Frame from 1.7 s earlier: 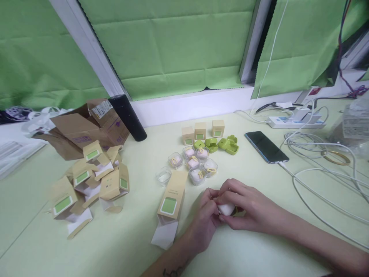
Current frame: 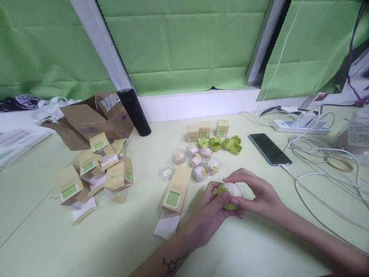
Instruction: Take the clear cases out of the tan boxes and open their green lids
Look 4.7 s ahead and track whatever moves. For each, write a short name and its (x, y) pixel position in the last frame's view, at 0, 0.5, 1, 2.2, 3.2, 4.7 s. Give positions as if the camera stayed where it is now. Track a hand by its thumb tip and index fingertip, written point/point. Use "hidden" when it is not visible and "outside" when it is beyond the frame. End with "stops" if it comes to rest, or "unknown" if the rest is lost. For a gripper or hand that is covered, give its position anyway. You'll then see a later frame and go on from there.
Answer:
green silicone cover: (225, 198) (227, 201) (225, 198) hidden hidden (248, 171)
white rounded case: (233, 191) (233, 193) (252, 181) (232, 203) (232, 210) (236, 169)
left hand: (229, 191)/(227, 190) (228, 191)/(226, 193) (227, 195)/(219, 191) (228, 209)/(233, 188) (229, 207)/(228, 192) (189, 181)/(175, 166)
right hand: (231, 198)/(225, 182) (232, 206)/(225, 182) (246, 181)/(240, 169) (228, 209)/(217, 197) (230, 216)/(222, 214) (244, 181)/(238, 165)

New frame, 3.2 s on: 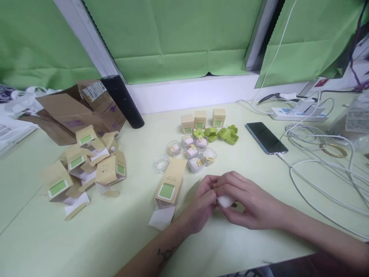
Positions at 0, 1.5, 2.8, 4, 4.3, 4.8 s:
green silicone cover: hidden (242, 161) (231, 168) (224, 162) hidden hidden
white rounded case: (225, 201) (230, 160) (226, 179) (219, 170) hidden hidden
clear plastic case: (161, 164) hidden (209, 182) (217, 175) hidden hidden
tan box with green label: (170, 185) (170, 185) (170, 185) (200, 204) (212, 203) (213, 202)
left hand: (223, 198)/(223, 183) (181, 173)/(168, 159) (202, 169)/(217, 176) (208, 210)/(195, 172) (216, 195)/(205, 175) (216, 191)/(212, 174)
right hand: (224, 206)/(216, 205) (238, 172)/(233, 155) (233, 182)/(228, 155) (225, 164)/(215, 154) (224, 166)/(218, 167) (223, 172)/(222, 167)

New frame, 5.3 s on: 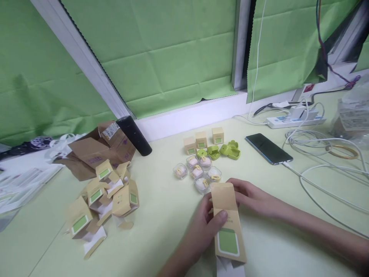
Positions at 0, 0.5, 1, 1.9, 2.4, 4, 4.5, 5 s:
tan box with green label: (227, 227) (210, 207) (211, 207) (225, 214) (226, 211) (173, 154) stops
tan box with green label: (125, 199) (125, 199) (125, 199) (125, 199) (125, 199) (123, 199) (134, 189) (148, 178)
left hand: (226, 212)/(222, 195) (202, 193)/(202, 191) (204, 196)/(204, 194) (235, 231)/(210, 187) (233, 231)/(222, 195) (124, 196)/(112, 201) (133, 188)/(123, 184) (140, 183)/(139, 179)
right hand: (224, 193)/(222, 198) outside/(219, 230) (236, 239)/(220, 248) (224, 203)/(217, 201) (226, 185)/(220, 180) unknown

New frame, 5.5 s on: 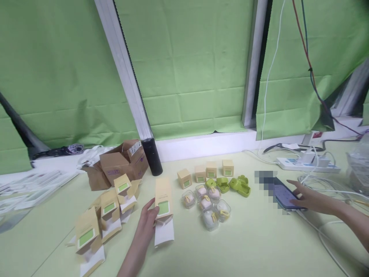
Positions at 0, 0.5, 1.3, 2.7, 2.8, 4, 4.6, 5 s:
tan box with green label: (164, 200) (175, 218) (187, 230) (191, 222) stops
green silicone cover: hidden hidden hidden (215, 211) (219, 219) (223, 228) outside (252, 258)
small yellow loop: (225, 213) (225, 213) (224, 209) (224, 206) (223, 212) (228, 228) hidden hidden
left hand: (158, 204)/(155, 200) (167, 221)/(173, 203) (181, 235)/(180, 217) (209, 209)/(213, 206) (213, 215)/(218, 215) (216, 225)/(221, 228) (249, 271)/(236, 271) (239, 255)/(242, 239)
right hand: (290, 197)/(286, 182) (279, 188)/(276, 180) (225, 209)/(226, 207) (222, 209)/(221, 203) (223, 215)/(222, 210) (228, 227)/(224, 227) outside/(252, 264) (258, 273)/(252, 243)

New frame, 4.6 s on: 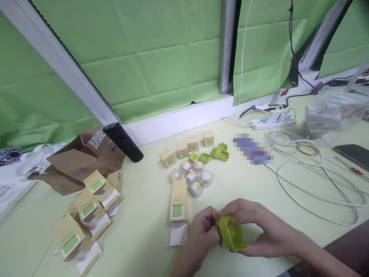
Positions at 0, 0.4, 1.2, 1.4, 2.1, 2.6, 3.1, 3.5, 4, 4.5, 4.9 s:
green silicone cover: (231, 234) (231, 219) (227, 219) (222, 214) (215, 209) (213, 201) (212, 208) (210, 210) (212, 209) (213, 211) (207, 207)
white rounded case: (206, 177) (206, 177) (229, 168) (229, 172) (232, 169) (228, 179) (219, 212) (217, 214) (218, 214) (220, 214) (212, 212)
clear plastic case: (206, 179) (206, 179) (229, 170) (228, 174) (223, 181) (217, 182) stops
left hand: (229, 226)/(219, 228) (220, 222)/(222, 203) (218, 222)/(224, 209) (214, 214)/(221, 207) (208, 207)/(215, 206) (206, 200)/(210, 193) (205, 200)/(222, 198) (208, 200)/(221, 204) (209, 200)/(223, 202) (210, 201)/(224, 200) (223, 215)/(217, 203)
right hand: (236, 246)/(231, 228) (236, 228)/(230, 211) (230, 160)/(223, 170) (227, 163)/(226, 169) (225, 167)/(228, 168) (223, 187)/(220, 175) (217, 224)/(214, 209) (217, 223)/(210, 213) (218, 222)/(213, 214) (219, 225)/(214, 217) (224, 220)/(211, 203)

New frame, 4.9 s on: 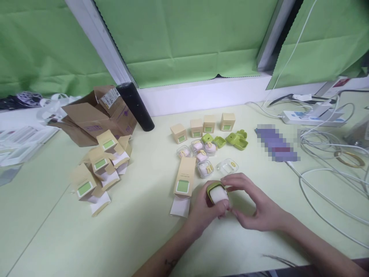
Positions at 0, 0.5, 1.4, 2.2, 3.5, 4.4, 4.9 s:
green silicone cover: (214, 189) (214, 197) (219, 196) (215, 198) (215, 196) (217, 193) (219, 196)
white rounded case: (219, 195) (218, 206) (224, 204) (219, 208) (220, 207) (220, 198) (219, 197)
left hand: (232, 202)/(226, 188) (228, 213)/(223, 201) (238, 210)/(231, 198) (226, 209)/(226, 203) (228, 199)/(230, 202) (231, 209)/(229, 197) (225, 197)/(232, 195)
right hand: (230, 206)/(222, 187) (230, 207)/(223, 200) (235, 202)/(227, 197) (232, 205)/(224, 206) (230, 203)/(222, 193) (231, 199)/(223, 190) (231, 193)/(223, 187)

